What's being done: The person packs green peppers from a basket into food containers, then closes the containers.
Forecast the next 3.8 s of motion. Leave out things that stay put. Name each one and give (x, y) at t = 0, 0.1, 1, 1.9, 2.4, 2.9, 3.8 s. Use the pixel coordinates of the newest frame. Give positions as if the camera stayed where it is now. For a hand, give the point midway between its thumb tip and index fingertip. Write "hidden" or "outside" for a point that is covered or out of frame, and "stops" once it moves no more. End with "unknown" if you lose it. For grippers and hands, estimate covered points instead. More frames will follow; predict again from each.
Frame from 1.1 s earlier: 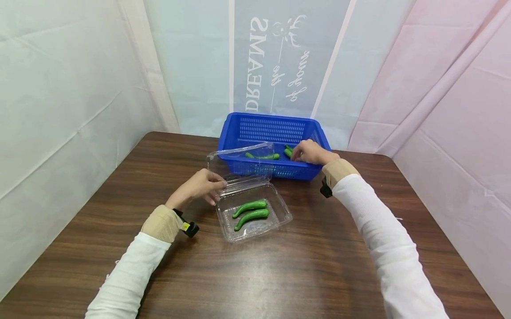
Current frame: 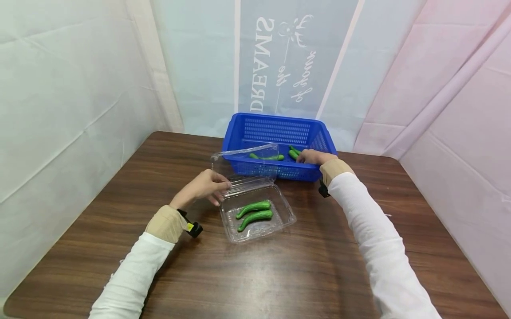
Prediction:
light green pepper: hidden hidden hidden (290, 160) (294, 149) (295, 148) (292, 168)

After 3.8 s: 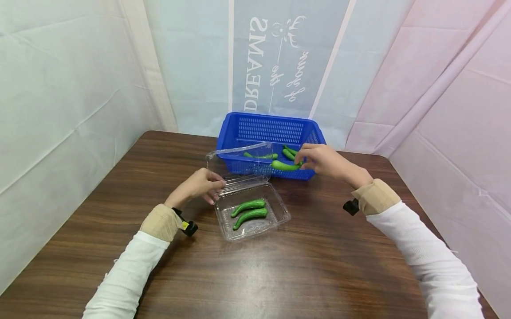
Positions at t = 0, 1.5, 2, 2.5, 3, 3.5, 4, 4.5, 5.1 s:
light green pepper: (285, 167) (252, 221) (252, 225) stops
right hand: (302, 167) (269, 214) (269, 218) (269, 221) (269, 213) (271, 200) (282, 181) (285, 167) (286, 159)

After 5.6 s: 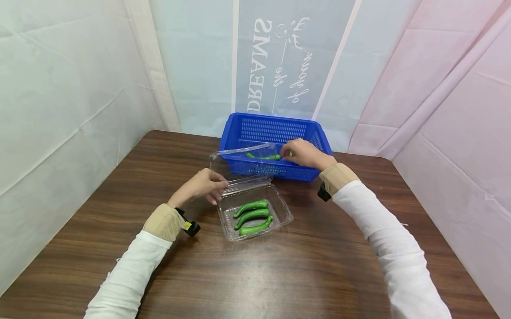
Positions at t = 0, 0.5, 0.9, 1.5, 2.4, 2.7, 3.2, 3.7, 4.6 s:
curved green pepper: hidden hidden hidden hidden hidden (277, 160) (280, 154) (279, 152) (287, 148)
right hand: (286, 158) (282, 159) (286, 160) (285, 164) (289, 163) (290, 161) (294, 158) (293, 156) (300, 154)

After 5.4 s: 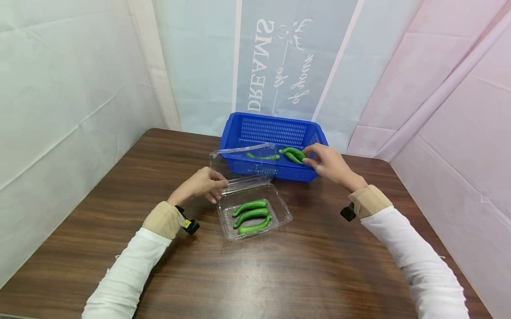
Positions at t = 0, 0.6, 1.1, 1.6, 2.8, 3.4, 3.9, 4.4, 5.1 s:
curved green pepper: (294, 152) (282, 173) (264, 193) (251, 200) (250, 205) stops
right hand: (307, 157) (296, 178) (278, 196) (266, 201) (264, 207) (266, 203) (272, 191) (281, 180) (292, 162)

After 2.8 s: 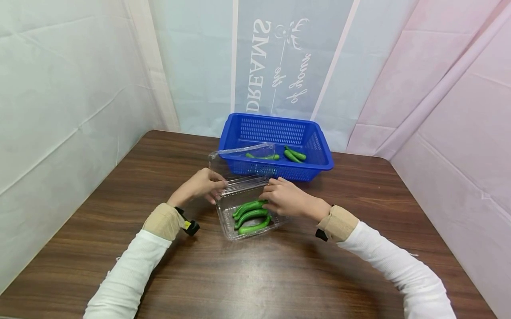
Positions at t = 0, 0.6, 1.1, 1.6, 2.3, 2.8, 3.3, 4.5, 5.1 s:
right hand: (263, 206) (265, 203) (271, 191) (280, 180) (290, 162) (295, 152) (297, 147) (301, 158) (301, 159)

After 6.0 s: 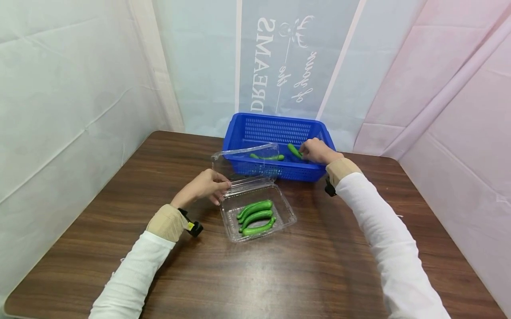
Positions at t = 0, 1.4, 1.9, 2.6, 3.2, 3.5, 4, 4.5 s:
thick green pepper: (295, 152) (294, 147) (291, 143) (272, 163) (255, 200) (252, 209) (251, 220) (252, 222)
right hand: (305, 153) (306, 152) (305, 152) (291, 172) (272, 204) (268, 212) (267, 221) (268, 224)

